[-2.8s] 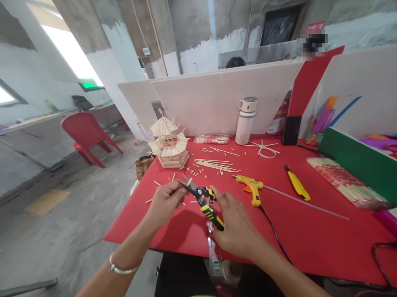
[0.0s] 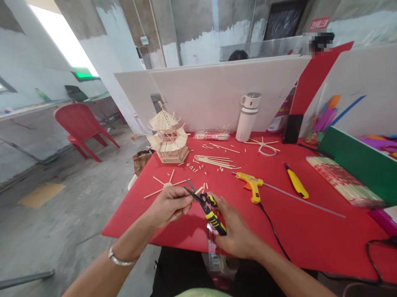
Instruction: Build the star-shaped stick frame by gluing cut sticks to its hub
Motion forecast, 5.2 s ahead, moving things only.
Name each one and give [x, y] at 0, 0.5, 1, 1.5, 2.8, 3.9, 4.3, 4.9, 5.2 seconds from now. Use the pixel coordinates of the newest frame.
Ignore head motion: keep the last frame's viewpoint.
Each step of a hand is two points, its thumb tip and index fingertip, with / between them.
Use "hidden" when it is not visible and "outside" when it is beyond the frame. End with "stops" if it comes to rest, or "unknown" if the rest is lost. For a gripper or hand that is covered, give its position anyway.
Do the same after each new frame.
black and yellow snips: [210, 210] [209, 209] [208, 203] [228, 208] [237, 218] stops
left hand: [194, 197]/[190, 207] [193, 194]/[188, 205] [192, 188]/[189, 198] [189, 189]/[187, 195] [179, 166]/[178, 165] [191, 180]/[190, 185] [196, 200]/[192, 200] [192, 186]/[191, 183] [191, 185]/[192, 181]
right hand: [219, 232]/[210, 195] [218, 234]/[209, 194] [215, 227]/[206, 200] [234, 224]/[235, 198] [206, 169]/[204, 166] [195, 177]/[197, 179] [207, 189]/[205, 187] [193, 180]/[191, 178] [193, 182]/[192, 178]

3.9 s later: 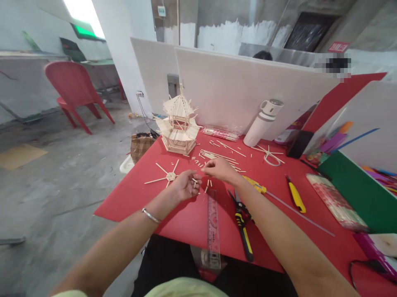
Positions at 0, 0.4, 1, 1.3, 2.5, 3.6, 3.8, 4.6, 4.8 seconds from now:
clear plastic ruler: [213, 227] [213, 227] [213, 227] [213, 227] [213, 227] [213, 227] [213, 222] [218, 156] [216, 153]
bunch of short wooden stick pieces: [195, 182] [195, 183] [195, 184] [197, 182] [198, 180] [186, 180] [186, 179] [169, 179] [151, 174]
left hand: [199, 173]/[198, 179] [199, 194]/[196, 194] [198, 180]/[199, 177] [197, 179]/[199, 175] [192, 169]/[201, 169] [187, 168]/[187, 173] [187, 168]/[185, 176] [173, 168]/[172, 170] [153, 163]/[152, 165]
right hand: [203, 172]/[204, 174] [211, 185]/[209, 183] [203, 175]/[200, 171] [203, 176]/[201, 173] [204, 170]/[204, 168] [204, 192]/[203, 191] [204, 249]/[206, 225] [222, 166]/[217, 155] [204, 179]/[200, 163]

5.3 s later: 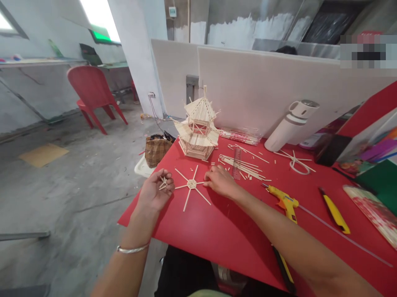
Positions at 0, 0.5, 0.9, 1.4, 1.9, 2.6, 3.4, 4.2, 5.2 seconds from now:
black and yellow snips: [280, 258] [280, 258] [280, 258] [280, 258] [280, 258] [280, 258] [280, 258] [280, 258] [278, 233]
star-shaped stick frame: [192, 184] [215, 198] stops
bunch of short wooden stick pieces: [164, 183] [186, 196] [183, 211] [177, 219] [183, 217] [193, 227] [206, 227] [205, 223] hidden
left hand: [166, 172]/[165, 173] [190, 193]/[191, 177] [181, 196]/[187, 192] [176, 203]/[184, 200] [184, 205]/[187, 200] [191, 211]/[195, 202] [214, 225]/[205, 200] [209, 207]/[209, 196] [226, 198]/[224, 198]
right hand: [204, 182]/[208, 182] [238, 199]/[237, 197] [234, 241]/[233, 235] [226, 238]/[228, 244] [224, 239]/[228, 247] [228, 255]/[225, 260] [230, 261]/[226, 263] [226, 257]/[225, 262] [283, 260]/[279, 258]

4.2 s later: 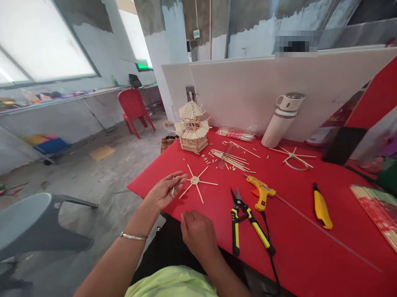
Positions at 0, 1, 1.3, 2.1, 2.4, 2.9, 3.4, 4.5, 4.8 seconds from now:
black and yellow snips: [244, 215] [240, 214] [267, 179] [273, 165] stops
yellow hot glue gun: [261, 190] [261, 190] [261, 190] [263, 191] [265, 191] [266, 191] [231, 183] [217, 179] [220, 176]
left hand: [179, 180]/[181, 173] [191, 174]/[193, 176] [189, 169]/[190, 174] [184, 179]/[184, 181] [183, 182]/[185, 185] [183, 182]/[185, 184] [178, 178]/[181, 180] [187, 166]/[185, 169] [191, 172]/[191, 174]
right hand: [186, 217]/[186, 221] [234, 230]/[235, 230] [258, 195]/[261, 193] [262, 202]/[272, 203] [256, 201]/[266, 205] [246, 204]/[258, 203] [221, 188]/[225, 190] [209, 181]/[220, 182] [213, 178]/[223, 180]

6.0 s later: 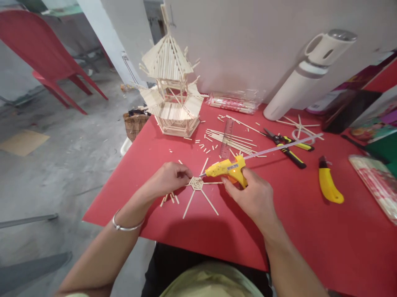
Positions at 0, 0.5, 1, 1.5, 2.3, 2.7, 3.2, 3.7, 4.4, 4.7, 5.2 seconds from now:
left hand: [187, 180]/[192, 181] [189, 179]/[192, 181] [190, 178]/[189, 184] [187, 181]/[185, 185] [188, 180]/[182, 187] stops

